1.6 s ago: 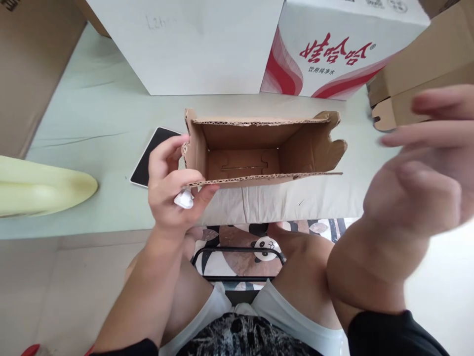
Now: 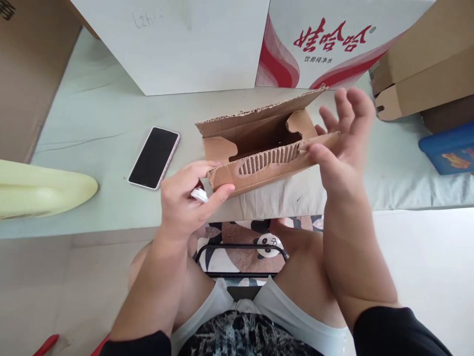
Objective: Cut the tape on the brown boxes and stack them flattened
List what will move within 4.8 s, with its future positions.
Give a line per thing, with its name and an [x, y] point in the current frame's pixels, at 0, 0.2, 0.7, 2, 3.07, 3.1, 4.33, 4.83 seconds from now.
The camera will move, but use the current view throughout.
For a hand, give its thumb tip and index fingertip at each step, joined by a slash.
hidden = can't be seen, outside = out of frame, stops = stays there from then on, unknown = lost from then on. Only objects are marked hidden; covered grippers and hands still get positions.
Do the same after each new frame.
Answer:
brown cardboard box with torn flap: [263, 146] [264, 147] [258, 155] [261, 147] [259, 144] [259, 140] [236, 141] [256, 167]
white utility knife: [199, 195] [197, 197] [199, 188] [216, 195] [363, 155] [367, 152] [291, 171] hidden
left hand: [234, 185]/[220, 182] [231, 188]/[218, 174] [220, 180]/[223, 160] [227, 182]/[227, 162] [237, 187]/[221, 154] [235, 186]/[217, 151] [216, 185]/[221, 155] [255, 233]/[263, 190]
right hand: [310, 149]/[338, 95] [312, 147]/[335, 86] [298, 149]/[296, 137] [221, 194]/[217, 198] [292, 165]/[292, 145] [300, 163]/[299, 143] [269, 175]/[261, 150] unknown

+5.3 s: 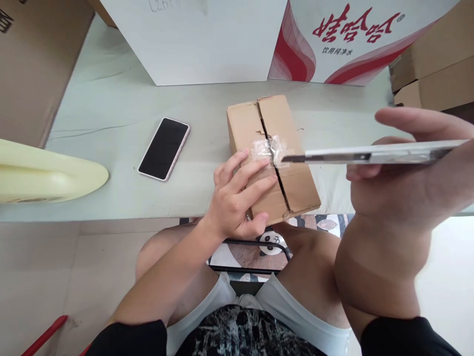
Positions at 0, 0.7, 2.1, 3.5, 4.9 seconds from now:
brown cardboard box with torn flap: [273, 158] [266, 160] [263, 158] [265, 158] [267, 159]
white utility knife: hidden [320, 154] [326, 170] [338, 177] [362, 198]
left hand: [266, 218]/[279, 180] [266, 220]/[276, 180] [265, 222]/[277, 180] [265, 221]/[278, 181] [278, 239]/[274, 179]

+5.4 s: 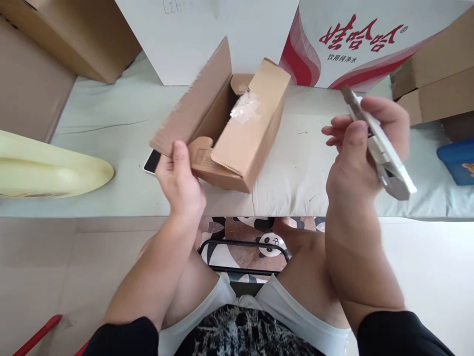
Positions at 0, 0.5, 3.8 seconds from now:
brown cardboard box with torn flap: [230, 124] [259, 195] [257, 134]
white utility knife: [379, 143] [386, 195] [327, 163]
left hand: [179, 141]/[187, 135] [198, 137]/[210, 148] [228, 155]/[200, 119]
right hand: [355, 117]/[359, 107] [340, 184]/[335, 166] [307, 148]/[316, 129]

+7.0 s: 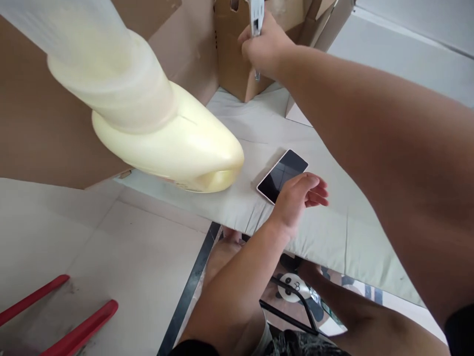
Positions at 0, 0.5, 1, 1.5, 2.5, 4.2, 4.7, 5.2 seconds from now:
white utility knife: [256, 20] outside outside outside hidden outside outside outside
brown cardboard box with clear tape: [252, 49] [348, 102] outside outside outside outside outside outside
left hand: [319, 179]/[323, 190] [288, 173]/[287, 180] [407, 210]/[380, 164] [462, 210]/[422, 147] [452, 220]/[402, 198] [406, 201]/[370, 231] [451, 248]/[441, 221] [435, 261]/[458, 247]
right hand: [245, 48]/[244, 41] [462, 102]/[444, 99] outside outside unknown

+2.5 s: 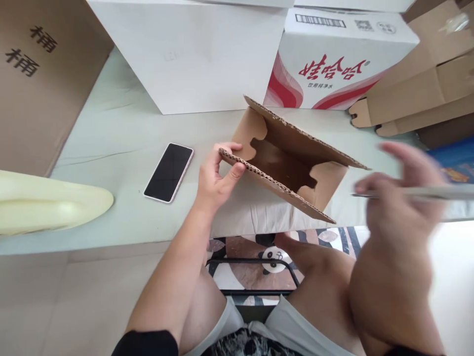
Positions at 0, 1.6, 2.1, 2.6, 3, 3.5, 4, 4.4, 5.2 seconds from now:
white utility knife: hidden [357, 189] [322, 172] [401, 209] [361, 225] [360, 243] [349, 235] [349, 234] [344, 233]
brown cardboard box with clear tape: [289, 163] [288, 165] [292, 207] [290, 207] [290, 207] stops
left hand: [244, 165]/[235, 158] [233, 160]/[248, 194] [260, 188]/[262, 166] [261, 204]/[277, 182] stops

